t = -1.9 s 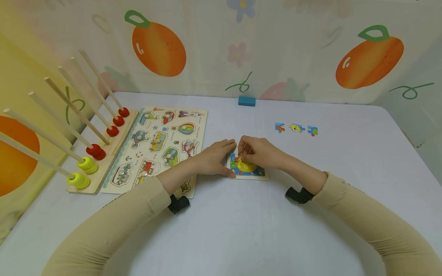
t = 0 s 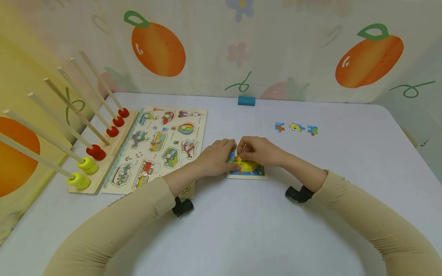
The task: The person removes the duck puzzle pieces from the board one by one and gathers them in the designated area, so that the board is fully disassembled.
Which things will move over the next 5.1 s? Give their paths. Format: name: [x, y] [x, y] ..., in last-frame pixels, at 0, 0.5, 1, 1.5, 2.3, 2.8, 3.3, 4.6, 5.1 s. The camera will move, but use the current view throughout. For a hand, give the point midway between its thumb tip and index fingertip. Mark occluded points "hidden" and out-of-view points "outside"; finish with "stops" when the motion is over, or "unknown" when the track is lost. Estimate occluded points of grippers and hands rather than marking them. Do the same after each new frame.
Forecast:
blue, orange and yellow jigsaw piece: [238, 158] [243, 153] [263, 140] [276, 140] [280, 138] stops
right hand: [235, 155] [243, 150] [262, 138] [275, 137] [278, 136] [279, 135] [276, 132] [244, 154] [243, 160]

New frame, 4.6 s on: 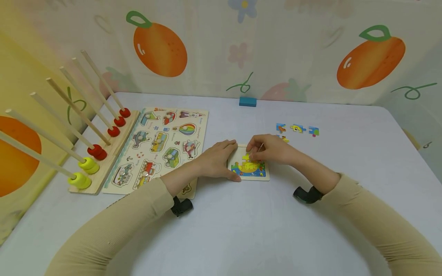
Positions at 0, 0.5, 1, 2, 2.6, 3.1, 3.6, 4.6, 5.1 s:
yellow duck-body jigsaw piece: [247, 161] [247, 161] [247, 161] [248, 161] [248, 160] [249, 158] [249, 157] [274, 140] [288, 134]
right hand: [245, 155] [245, 160] [243, 161] [244, 161] [244, 160] [244, 159] [244, 156] [269, 135] [285, 128]

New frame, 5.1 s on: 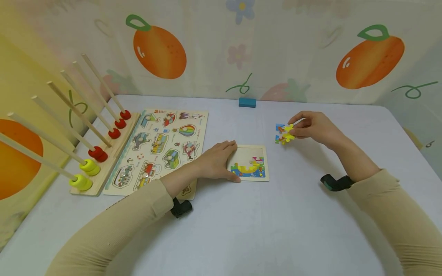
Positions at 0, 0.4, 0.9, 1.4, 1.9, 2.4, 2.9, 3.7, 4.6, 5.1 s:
yellow duck-body jigsaw piece: [287, 134] [296, 136] [296, 140] stops
right hand: [285, 129] [290, 132] [291, 137] [291, 138] [292, 133] [283, 129] [265, 140] [253, 158] [252, 163] [253, 163]

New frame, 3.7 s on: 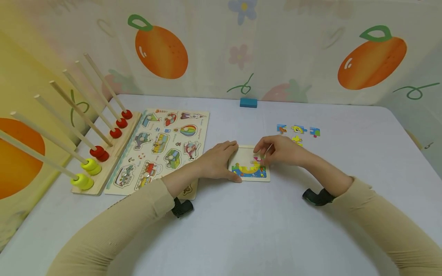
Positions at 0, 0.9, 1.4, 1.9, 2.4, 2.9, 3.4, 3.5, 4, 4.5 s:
pink and yellow jigsaw piece: [258, 161] [260, 161] [260, 160] [260, 160] [260, 160] [260, 159] [265, 147] [270, 144] [293, 134] [309, 135]
right hand: [254, 158] [253, 163] [254, 163] [254, 163] [254, 163] [254, 162] [261, 147] [264, 143] [287, 132] [304, 132]

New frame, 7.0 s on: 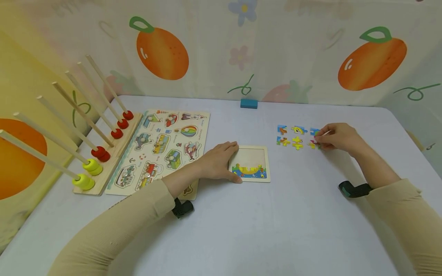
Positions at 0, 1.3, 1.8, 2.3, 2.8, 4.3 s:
right hand: [310, 139] [252, 154] [239, 160] [237, 169] stops

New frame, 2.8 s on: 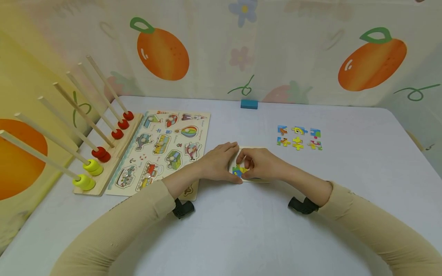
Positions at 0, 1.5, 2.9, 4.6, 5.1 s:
blue and green corner jigsaw piece: [238, 171] [238, 170] [246, 161] [281, 152] [282, 152]
right hand: [237, 170] [236, 168] [246, 154] [278, 148] [279, 148]

